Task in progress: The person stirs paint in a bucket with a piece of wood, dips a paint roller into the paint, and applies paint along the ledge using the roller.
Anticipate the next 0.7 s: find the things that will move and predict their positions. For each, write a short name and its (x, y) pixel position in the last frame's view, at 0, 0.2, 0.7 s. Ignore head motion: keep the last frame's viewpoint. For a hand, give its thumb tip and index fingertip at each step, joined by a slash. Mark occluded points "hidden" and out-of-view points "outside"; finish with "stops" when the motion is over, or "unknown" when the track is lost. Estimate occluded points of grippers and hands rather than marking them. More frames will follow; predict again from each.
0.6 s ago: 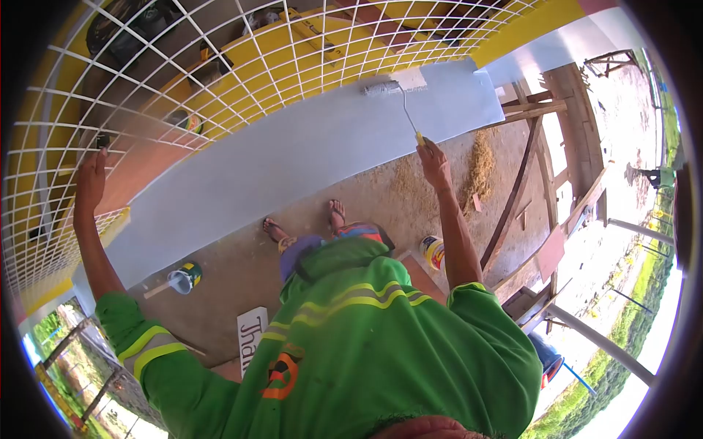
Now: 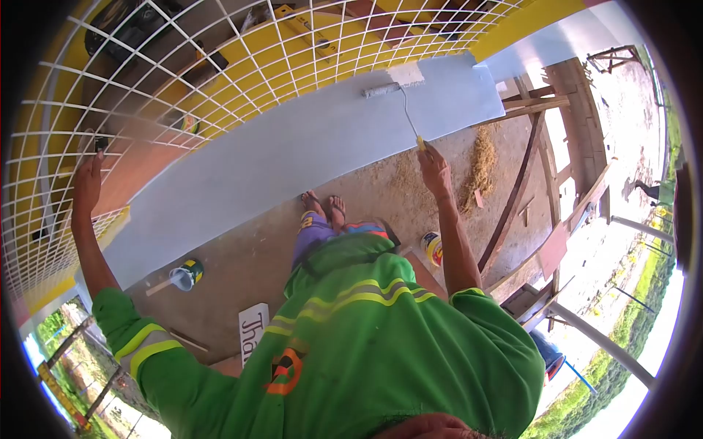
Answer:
small paint roller with yellow handle: (405, 106) (399, 93) (420, 103)
right hand: (418, 149)/(422, 140) (415, 141)/(420, 130) (434, 146)/(436, 139)

